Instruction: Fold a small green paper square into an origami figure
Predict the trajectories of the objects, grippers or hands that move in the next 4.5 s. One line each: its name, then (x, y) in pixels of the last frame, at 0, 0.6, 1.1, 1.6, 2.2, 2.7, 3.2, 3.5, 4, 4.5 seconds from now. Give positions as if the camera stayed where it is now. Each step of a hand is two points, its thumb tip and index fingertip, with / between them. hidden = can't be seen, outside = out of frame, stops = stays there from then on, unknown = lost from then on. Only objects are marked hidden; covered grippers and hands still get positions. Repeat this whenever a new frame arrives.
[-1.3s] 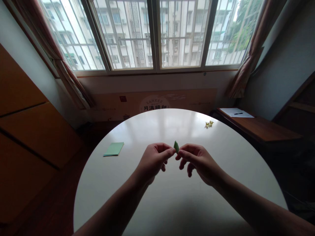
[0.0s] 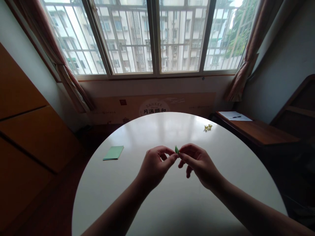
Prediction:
right hand: (179, 154)/(179, 154) (180, 155)/(179, 150) (181, 156)/(179, 150) (181, 157)/(180, 150) (180, 156)/(182, 154) (180, 157)/(181, 156) (180, 159)/(180, 156) (179, 159)/(180, 156) (179, 161)/(183, 157) (180, 154)/(178, 152)

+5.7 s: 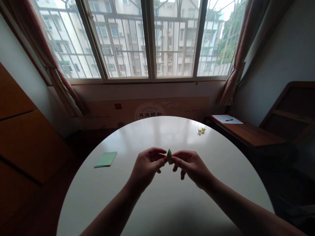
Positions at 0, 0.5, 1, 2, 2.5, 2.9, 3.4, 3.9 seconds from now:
left hand: (170, 157)/(167, 155) (170, 159)/(167, 158) (173, 162)/(173, 164) (168, 160)/(173, 159) (173, 160)/(175, 158) (173, 159)/(170, 158) stops

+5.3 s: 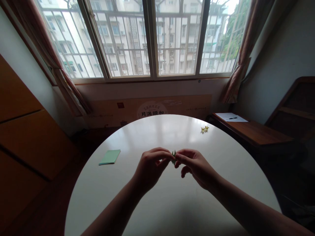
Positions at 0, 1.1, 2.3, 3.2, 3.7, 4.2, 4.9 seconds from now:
small folded green origami paper: (174, 157) (173, 157) (173, 158) (174, 155) (175, 159) (175, 163) (176, 161)
left hand: (173, 158)/(175, 162) (174, 158)/(173, 162) (174, 160)/(173, 163) (176, 158)/(174, 162) (173, 157)/(172, 156) (172, 165)/(173, 163) (172, 165)/(173, 168)
right hand: (175, 155)/(171, 157) (174, 157)/(172, 158) (174, 161)/(173, 162) (174, 160)/(174, 162) (174, 163)/(175, 166) (175, 166)/(175, 170) (175, 165)/(174, 167)

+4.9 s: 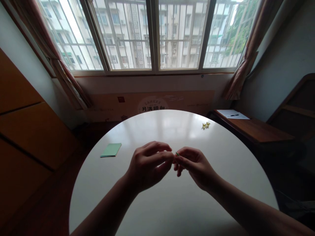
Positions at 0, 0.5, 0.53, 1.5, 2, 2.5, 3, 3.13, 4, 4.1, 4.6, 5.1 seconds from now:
small folded green origami paper: (176, 155) (178, 153) (178, 153) (178, 154) (180, 153) (179, 153) (178, 156) (177, 156) (184, 154) (186, 152) (177, 149) (177, 150)
left hand: (172, 159)/(173, 161) (173, 157)/(176, 156) (174, 157)/(177, 157) (173, 159)/(179, 159) (175, 156)/(177, 158) (176, 156)/(177, 157) (176, 158)/(175, 162) (176, 159)/(174, 162) (177, 153)/(174, 157) (175, 151)/(175, 154) (180, 155)/(178, 155) (179, 152)/(178, 154)
right hand: (175, 159)/(174, 160) (177, 158)/(175, 158) (177, 158)/(175, 159) (176, 158)/(177, 158) (179, 156)/(180, 156) (178, 156)/(179, 155) (177, 160)/(177, 158) (176, 160)/(176, 159) (179, 157)/(181, 160) (180, 153)/(182, 158) (178, 151)/(177, 148) (178, 152)/(179, 152)

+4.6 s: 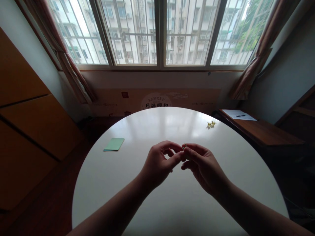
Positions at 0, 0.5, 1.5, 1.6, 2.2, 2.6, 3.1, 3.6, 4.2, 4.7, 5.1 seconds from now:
small folded green origami paper: (184, 147) (184, 148) (181, 150) (181, 150) (180, 150) (183, 148) (182, 147) (179, 152) (180, 148) (184, 152) (176, 152)
left hand: (186, 154)/(184, 153) (186, 151)/(183, 153) (181, 150)/(180, 153) (182, 150)/(180, 152) (180, 151)/(178, 153) (179, 147)/(181, 147) (184, 150)/(182, 151) (181, 153)/(180, 154) (173, 147)/(177, 141) (175, 150)/(176, 154) (167, 154)/(170, 155)
right hand: (185, 150)/(183, 147) (185, 151)/(186, 150) (183, 155)/(183, 146) (183, 155)/(183, 145) (180, 157)/(183, 147) (185, 152)/(186, 143) (184, 152)/(184, 149) (181, 154)/(182, 156) (182, 151)/(181, 145) (178, 157)/(175, 155) (176, 159)/(174, 146)

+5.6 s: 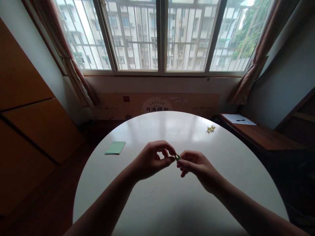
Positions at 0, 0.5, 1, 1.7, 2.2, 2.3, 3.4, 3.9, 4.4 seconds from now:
small folded green origami paper: (178, 158) (179, 162) (179, 166) (179, 163) (180, 160) (180, 161) (181, 159) (184, 157) (185, 157)
left hand: (174, 159)/(175, 159) (177, 160)/(175, 162) (179, 164)/(177, 165) (171, 166)/(175, 164) (176, 161)/(178, 161) (176, 162)/(178, 162) (177, 161)/(179, 165) (180, 161)/(184, 164) (181, 163)/(185, 164)
right hand: (177, 163)/(177, 166) (178, 166)/(181, 170) (179, 170)/(180, 175) (178, 168)/(178, 171) (177, 167)/(178, 167) (178, 168)/(179, 168) (180, 165)/(179, 164) (183, 161)/(182, 160) (184, 162)/(183, 161)

